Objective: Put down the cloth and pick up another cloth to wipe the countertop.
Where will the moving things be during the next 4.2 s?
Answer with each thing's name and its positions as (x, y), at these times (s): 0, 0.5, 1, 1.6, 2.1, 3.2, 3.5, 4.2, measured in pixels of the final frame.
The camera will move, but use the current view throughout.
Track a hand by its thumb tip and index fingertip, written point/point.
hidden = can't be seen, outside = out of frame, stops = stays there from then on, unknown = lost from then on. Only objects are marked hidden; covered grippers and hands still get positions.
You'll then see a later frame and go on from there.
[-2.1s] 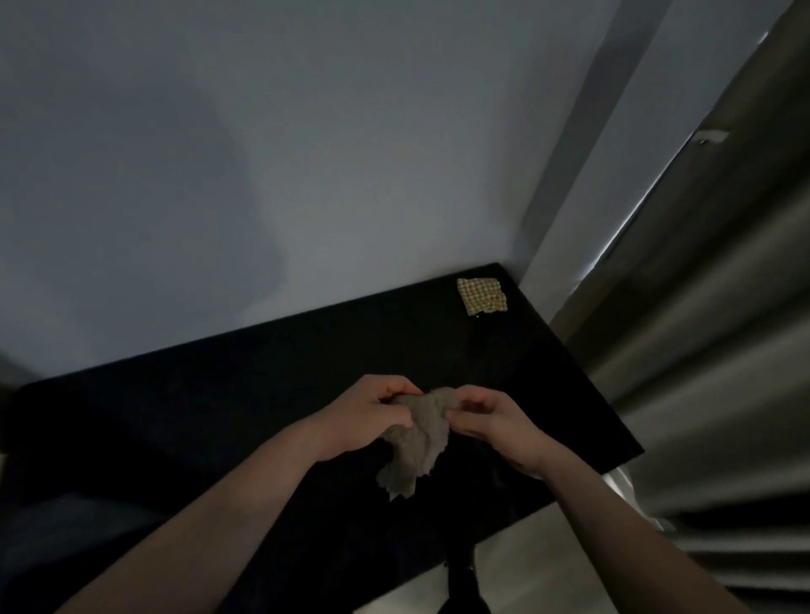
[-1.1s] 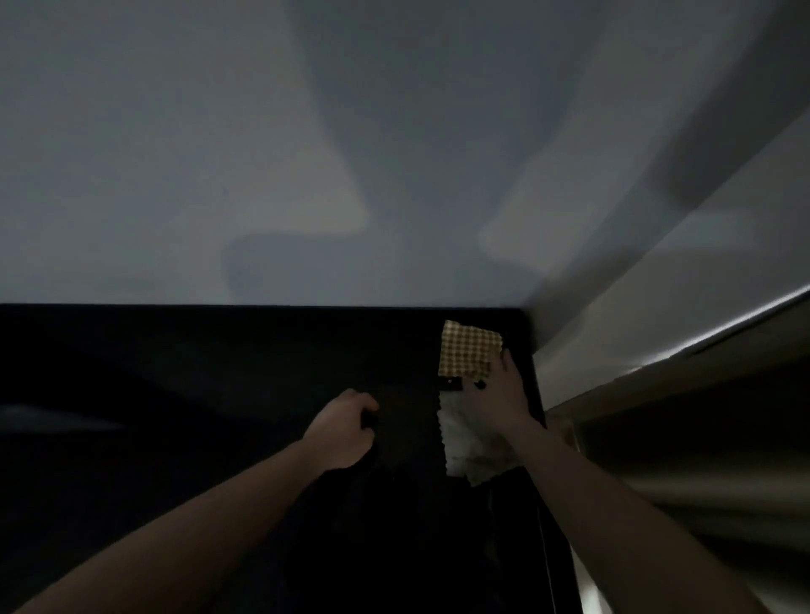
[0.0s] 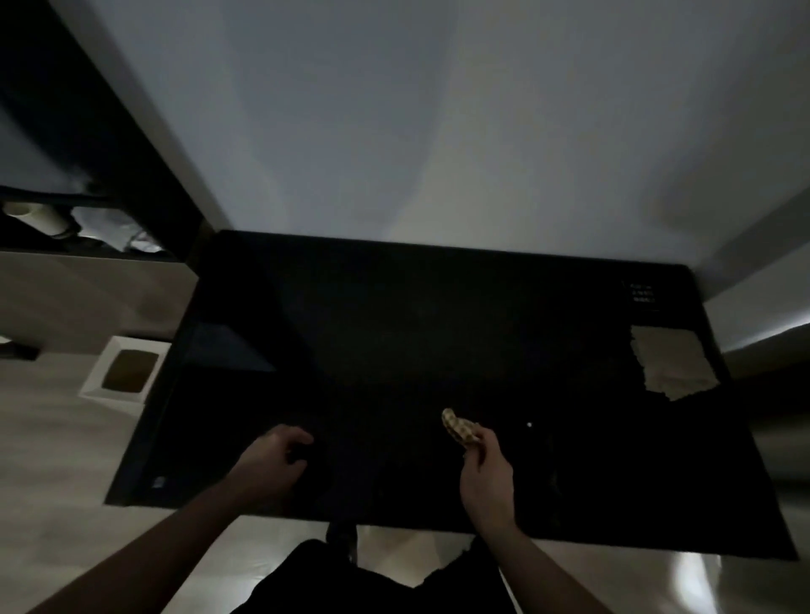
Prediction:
yellow checkered cloth: (461, 428) (516, 428) (473, 418) (193, 348) (361, 429) (476, 452) (460, 452) (214, 368)
left hand: (301, 464)/(313, 443) (173, 499)/(179, 467) (182, 413)/(164, 382) (159, 406)/(141, 381) (155, 405)/(141, 380) (161, 411)/(157, 381) (162, 412)/(158, 380) (153, 410)/(155, 380)
right hand: (475, 442)/(467, 428) (526, 455)/(528, 435) (453, 446)/(478, 420) (187, 358)/(186, 344) (337, 446)/(366, 420) (458, 484)/(489, 457) (426, 483)/(458, 459) (202, 391)/(211, 362)

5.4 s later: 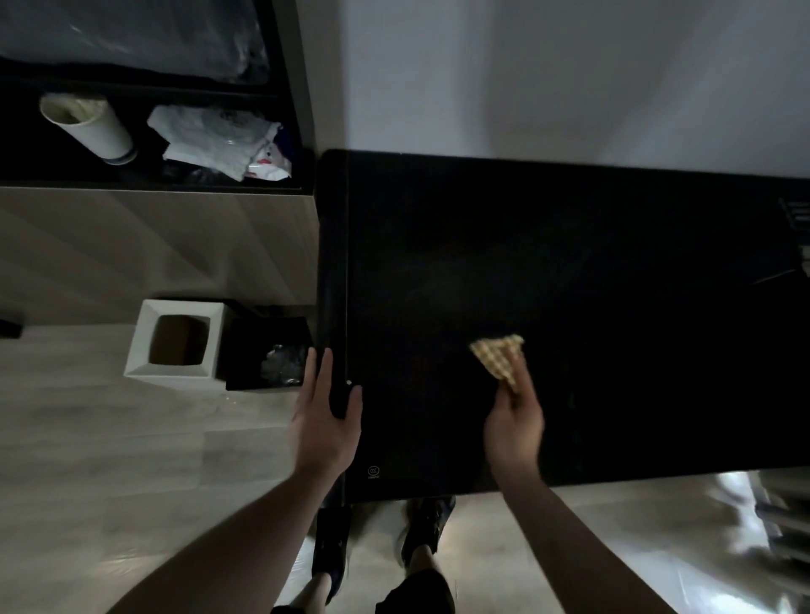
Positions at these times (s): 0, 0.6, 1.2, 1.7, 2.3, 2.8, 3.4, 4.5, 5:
yellow checkered cloth: (499, 357) (474, 406) (285, 314) (501, 394) (359, 466) (474, 265) (418, 345) (411, 237) (366, 243)
left hand: (355, 386)/(323, 349) (342, 401)/(319, 360) (306, 483)/(317, 479) (338, 388)/(303, 359) (333, 349)/(307, 330) stops
right hand: (502, 390)/(511, 353) (457, 449)/(488, 404) (287, 356)/(303, 308) (507, 429)/(515, 385) (402, 476)/(372, 437) (466, 280)/(479, 250) (445, 338)/(422, 332) (429, 253)/(410, 235) (380, 264)/(359, 241)

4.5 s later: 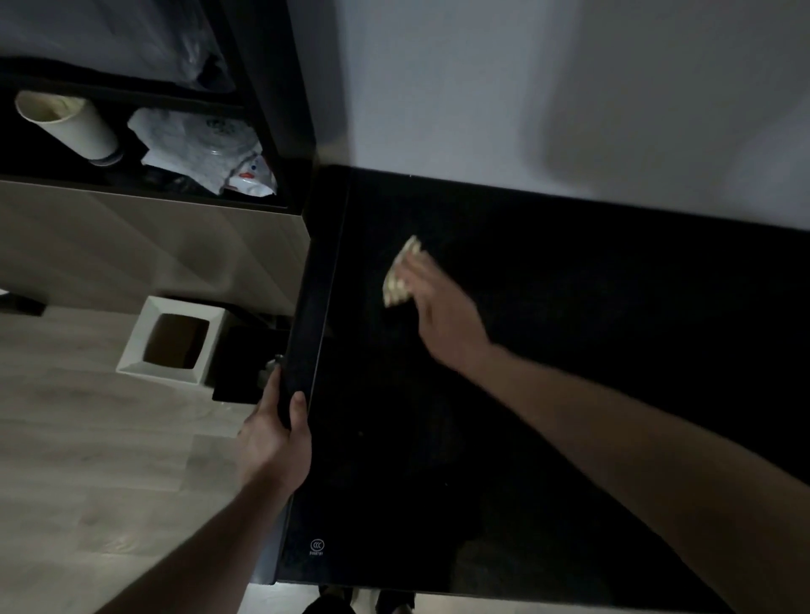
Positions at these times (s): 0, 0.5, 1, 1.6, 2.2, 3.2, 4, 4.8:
yellow checkered cloth: (402, 273) (353, 274) (390, 410) (442, 344) (596, 447) (538, 446) (363, 431) (339, 318)
right hand: (421, 294)/(402, 270) (365, 299)/(345, 271) (405, 419)/(398, 400) (445, 381)/(436, 341) (588, 486)/(599, 444) (533, 490)/(545, 446) (383, 471)/(371, 421) (349, 363)/(340, 315)

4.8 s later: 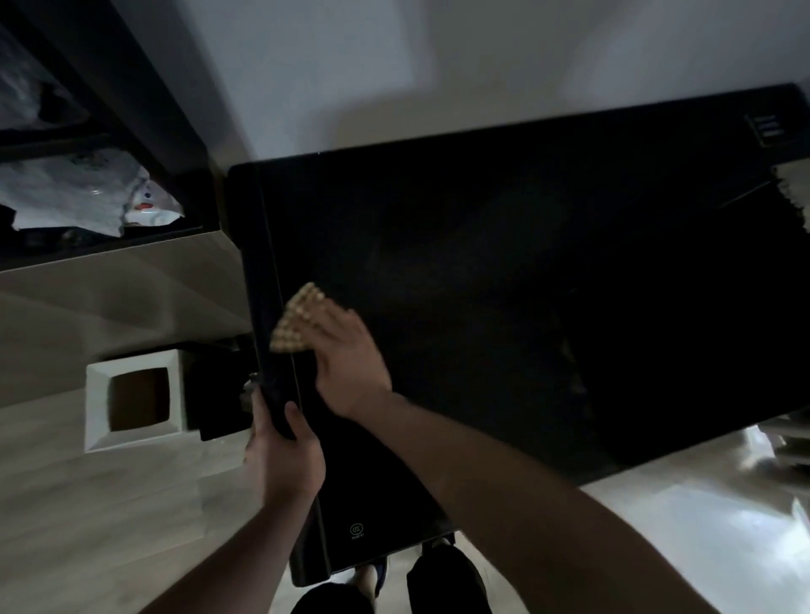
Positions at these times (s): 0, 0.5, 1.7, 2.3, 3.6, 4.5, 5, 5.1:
yellow checkered cloth: (299, 319) (521, 210) (560, 182) (445, 279) (495, 425) (506, 387) (550, 229) (567, 197)
left hand: (289, 405)/(260, 384) (289, 405)/(258, 384) (294, 406)/(259, 382) (412, 370)/(370, 349) stops
right hand: (325, 358)/(298, 316) (523, 241)/(523, 211) (574, 206)/(548, 187) (472, 302)/(443, 277) (523, 434)/(488, 424) (532, 393)/(503, 358) (577, 239)/(549, 234) (592, 218)/(581, 185)

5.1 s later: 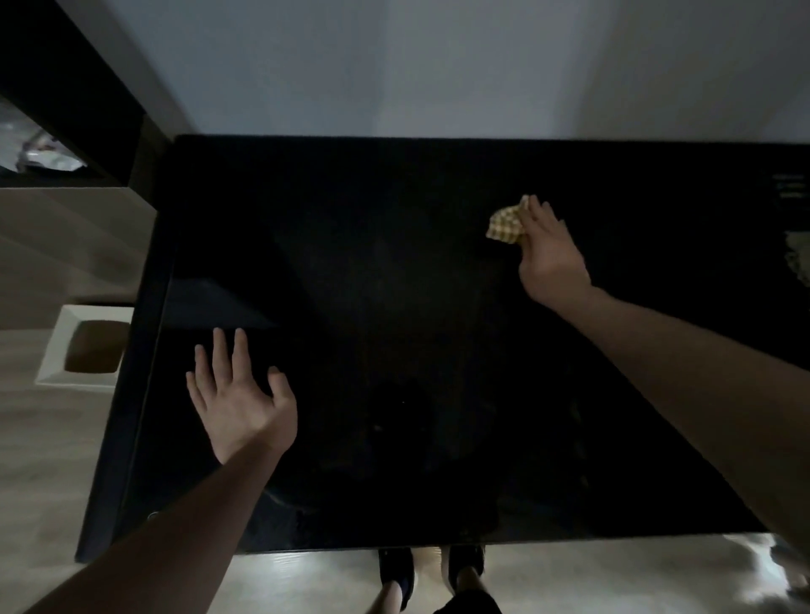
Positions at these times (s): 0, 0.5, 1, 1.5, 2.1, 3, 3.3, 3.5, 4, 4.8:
yellow checkered cloth: (510, 222) (402, 491) (410, 209) (377, 413) (557, 284) (543, 417) (472, 228) (468, 275) (576, 554) (592, 383)
left hand: (269, 370)/(232, 333) (271, 373)/(233, 333) (271, 373)/(235, 334) (270, 374)/(233, 336) (433, 402)/(413, 353) (461, 403)/(435, 355) stops
right hand: (532, 249)/(528, 212) (428, 520)/(400, 467) (437, 233)/(420, 191) (408, 431)/(372, 393) (586, 305)/(568, 269) (577, 400)/(537, 387) (494, 244)/(470, 207) (484, 296)/(456, 264) (593, 564)/(563, 545) (605, 416)/(589, 372)

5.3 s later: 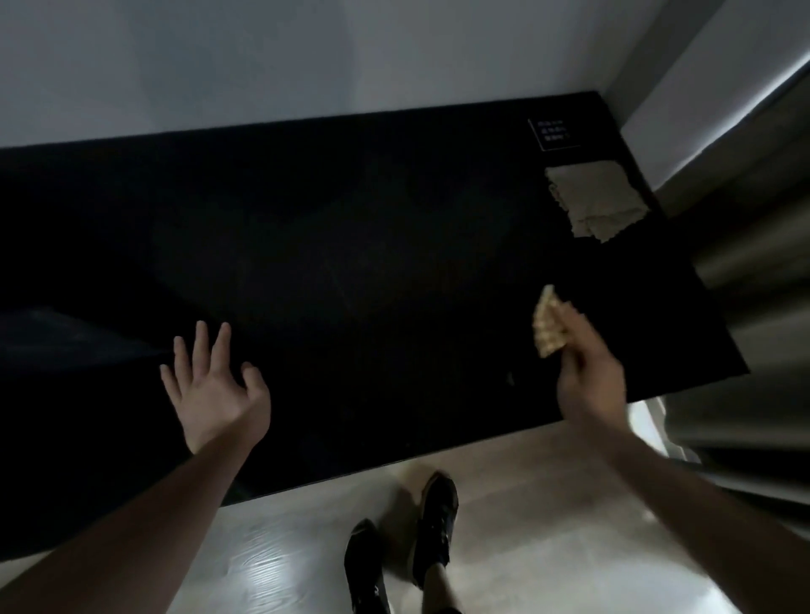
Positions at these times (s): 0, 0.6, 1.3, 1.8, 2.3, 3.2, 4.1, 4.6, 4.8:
yellow checkered cloth: (549, 322) (343, 377) (516, 252) (250, 299) (473, 196) (344, 200) (262, 220) (431, 179) (479, 172)
right hand: (572, 351)/(555, 317) (363, 414)/(342, 356) (495, 279)/(510, 245) (281, 317)/(249, 290) (469, 223)/(471, 190) (360, 222)/(345, 205) (275, 249)/(257, 216) (443, 205)/(431, 177) (481, 201)/(480, 169)

